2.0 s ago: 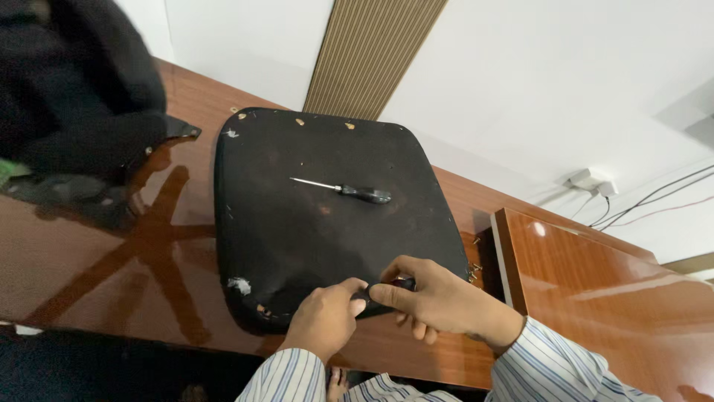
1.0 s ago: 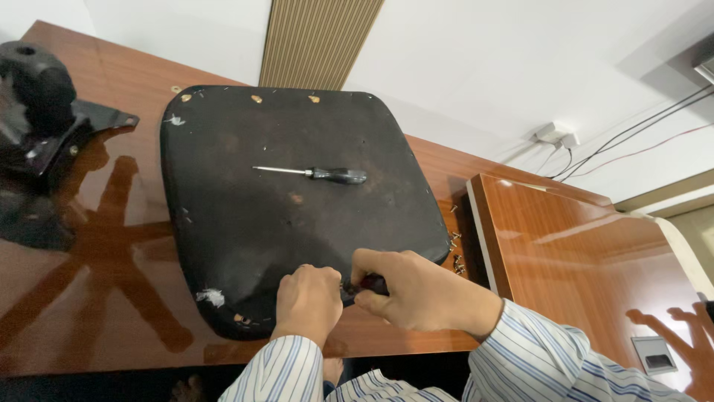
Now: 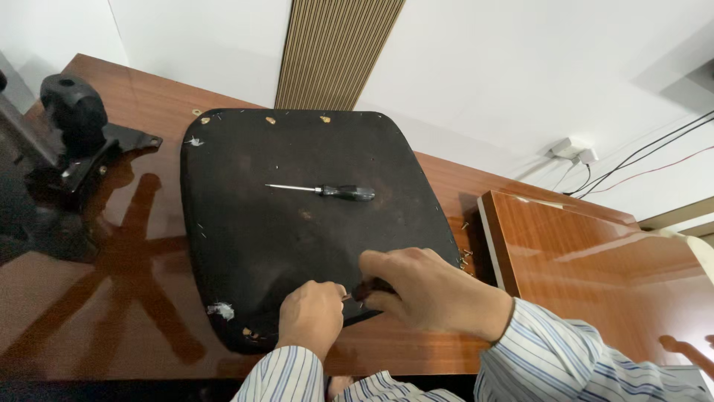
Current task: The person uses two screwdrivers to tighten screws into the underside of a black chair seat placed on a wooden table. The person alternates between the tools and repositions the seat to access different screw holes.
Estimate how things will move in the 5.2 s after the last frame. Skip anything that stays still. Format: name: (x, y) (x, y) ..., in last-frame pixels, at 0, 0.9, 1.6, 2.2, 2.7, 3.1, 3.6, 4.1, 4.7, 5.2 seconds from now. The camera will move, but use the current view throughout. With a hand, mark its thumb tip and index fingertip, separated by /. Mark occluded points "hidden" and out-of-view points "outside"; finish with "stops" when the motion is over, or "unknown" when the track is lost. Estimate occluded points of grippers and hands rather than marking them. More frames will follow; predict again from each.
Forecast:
red-handled screwdriver: (359, 293) (350, 293) (348, 287) (347, 296) (348, 298) (348, 293) (351, 290) (351, 292) (346, 291) (345, 300)
left hand: (335, 304)/(337, 304) (321, 305)/(322, 308) (332, 296)/(324, 303) (332, 307)/(325, 310) (328, 309)/(326, 307) (323, 296)/(327, 296) (322, 295)/(326, 294) (323, 290)/(330, 296) (328, 312)/(324, 304) (325, 291)/(324, 292)
right hand: (369, 301)/(376, 290) (353, 311)/(354, 278) (359, 296)/(356, 288) (359, 308)/(352, 293) (358, 321)/(354, 285) (362, 309)/(356, 288) (362, 309)/(369, 277) (375, 308)/(365, 294) (331, 308)/(342, 285) (368, 316)/(354, 305)

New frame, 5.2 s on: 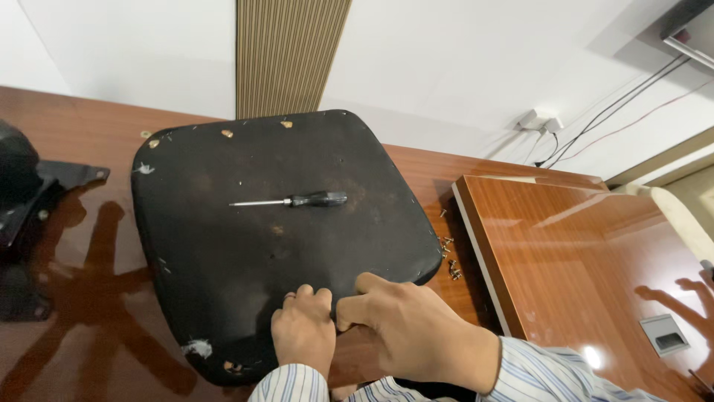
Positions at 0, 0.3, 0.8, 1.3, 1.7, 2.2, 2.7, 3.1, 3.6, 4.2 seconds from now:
red-handled screwdriver: (338, 320) (348, 299) (353, 297) (337, 310) (337, 310) (343, 317) (351, 307) (344, 271) (309, 297) (264, 254)
left hand: (319, 306)/(319, 307) (321, 304)/(320, 309) (316, 298)/(315, 307) (310, 300)/(309, 306) (316, 316)/(309, 311) (313, 316)/(309, 320) (308, 307)/(306, 311) (294, 300)/(292, 302) (252, 303)/(265, 315) (267, 306)/(229, 279)
right hand: (364, 334)/(348, 324) (343, 313)/(347, 281) (358, 314)/(362, 265) (352, 325)/(346, 305) (334, 328)/(346, 310) (357, 338)/(351, 319) (383, 316)/(352, 297) (376, 252)/(374, 246) (364, 256)/(366, 218) (347, 277)/(343, 234)

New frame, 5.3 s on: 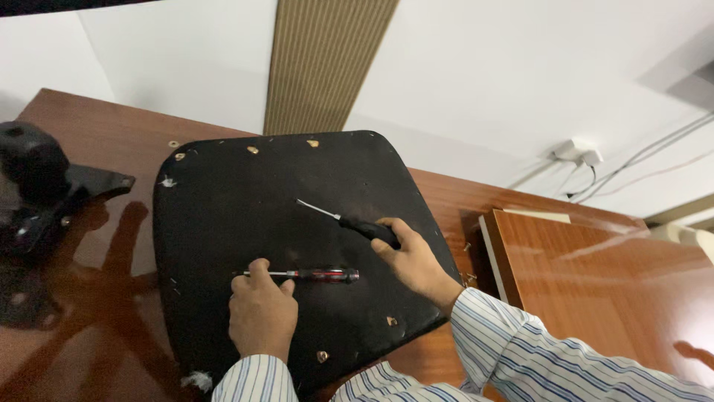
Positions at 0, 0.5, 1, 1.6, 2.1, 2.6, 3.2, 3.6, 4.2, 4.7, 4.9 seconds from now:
black-handled screwdriver: (347, 221) (367, 225) (369, 229) (410, 237) (410, 232) (417, 225) (400, 229) (391, 232) (406, 207) stops
left hand: (289, 286)/(259, 271) (315, 276)/(301, 252) (319, 276)/(316, 281) (315, 291)/(313, 286) (324, 290)/(317, 291) (328, 296)/(325, 296) (318, 304)/(317, 306) (321, 302)/(318, 304) (331, 299)/(328, 300) (333, 295)/(329, 299) (334, 302)/(329, 304)
right hand: (376, 244)/(379, 229) (392, 244)/(397, 228) (377, 263)/(381, 245) (373, 278)/(379, 247) (375, 285)/(367, 258) (361, 271)/(378, 259) (335, 276)/(372, 282) (346, 280)/(359, 267) (353, 259)/(386, 262) (350, 256)/(384, 259) (358, 262)/(385, 263)

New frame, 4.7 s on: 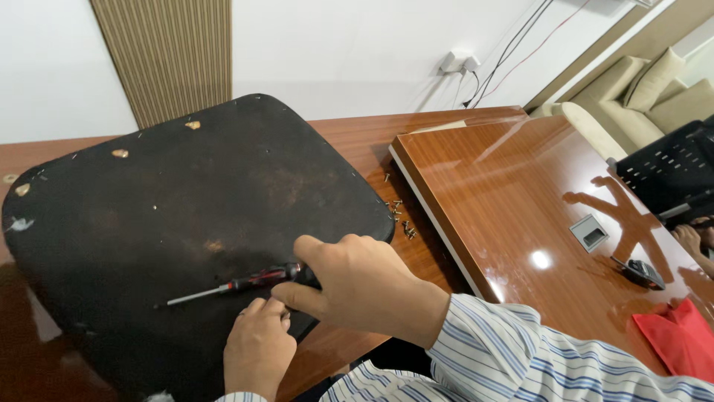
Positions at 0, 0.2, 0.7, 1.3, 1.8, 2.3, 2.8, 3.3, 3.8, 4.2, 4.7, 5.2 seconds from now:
black-handled screwdriver: (301, 280) (303, 286) (301, 294) (316, 277) (310, 285) (298, 298) (294, 303) (298, 304) (290, 307) (297, 304) (298, 326) (301, 297)
left hand: (285, 319)/(284, 322) (290, 325)/(286, 328) (281, 329)/(274, 309) (276, 343)/(278, 297) (276, 344)/(283, 306) (289, 325)/(282, 312) (286, 320)/(279, 321) (291, 317)/(281, 312) (295, 324)/(285, 320) (292, 323)/(285, 319) (291, 324)/(284, 323) (286, 323)/(277, 327)
right hand: (278, 300)/(320, 281) (291, 299)/(324, 282) (311, 303)/(312, 262) (334, 274)/(345, 252) (334, 290)/(330, 261) (322, 304)/(310, 278) (322, 320)/(308, 294) (319, 322)/(299, 296) (294, 324)/(301, 301) (298, 331)/(309, 299) (314, 336)/(294, 320) (290, 322)/(316, 294)

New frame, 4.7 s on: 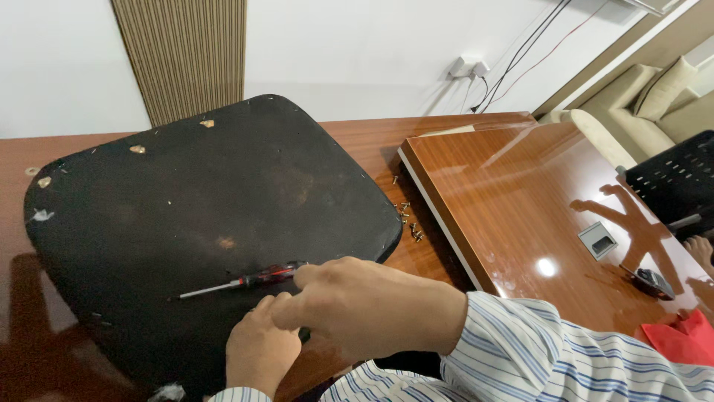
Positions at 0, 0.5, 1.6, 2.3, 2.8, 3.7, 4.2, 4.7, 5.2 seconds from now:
red-handled screwdriver: (242, 283) (242, 283) (242, 283) (242, 283) (242, 283) (285, 310) (322, 295) (298, 305) (294, 308)
black-handled screwdriver: (303, 332) (305, 301) (303, 294) (290, 299) (327, 279) (323, 261) (302, 245) stops
left hand: (292, 327)/(284, 326) (287, 326)/(278, 331) (296, 319)/(283, 320) (287, 312)/(283, 296) (302, 328)/(287, 282) (336, 315)/(310, 305) (295, 319)/(290, 306) (280, 330)/(274, 331) (279, 323)/(271, 322)
right hand: (320, 343)/(299, 326) (295, 328)/(321, 297) (300, 325)/(294, 266) (291, 325)/(270, 273) (345, 255)/(350, 233) (335, 316)/(324, 274) (336, 294)/(330, 270) (310, 316)/(299, 289) (308, 320)/(294, 293)

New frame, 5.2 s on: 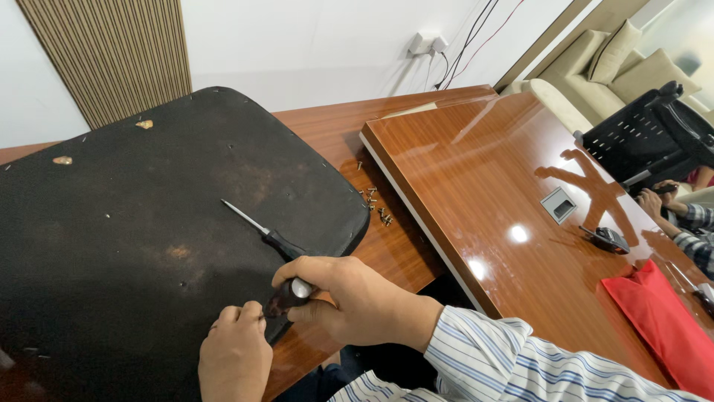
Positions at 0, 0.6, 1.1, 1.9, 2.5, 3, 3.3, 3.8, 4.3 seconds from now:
red-handled screwdriver: (276, 306) (287, 307) (287, 309) (287, 310) (293, 301) (283, 325) (287, 321) (293, 314) (300, 307)
left hand: (261, 320)/(253, 320) (265, 323)/(257, 317) (267, 328)/(259, 320) (273, 328)/(261, 326) (268, 320)/(260, 316) (280, 317)/(268, 321) (281, 317)/(267, 317) (273, 320)/(264, 317) (263, 320)/(260, 324)
right hand: (292, 317)/(275, 290) (290, 331)/(271, 299) (316, 338)/(282, 333) (288, 335)/(280, 299) (296, 303)/(297, 267) (260, 360)/(248, 286) (283, 351)/(271, 337) (287, 335)/(285, 320) (292, 345)/(281, 313)

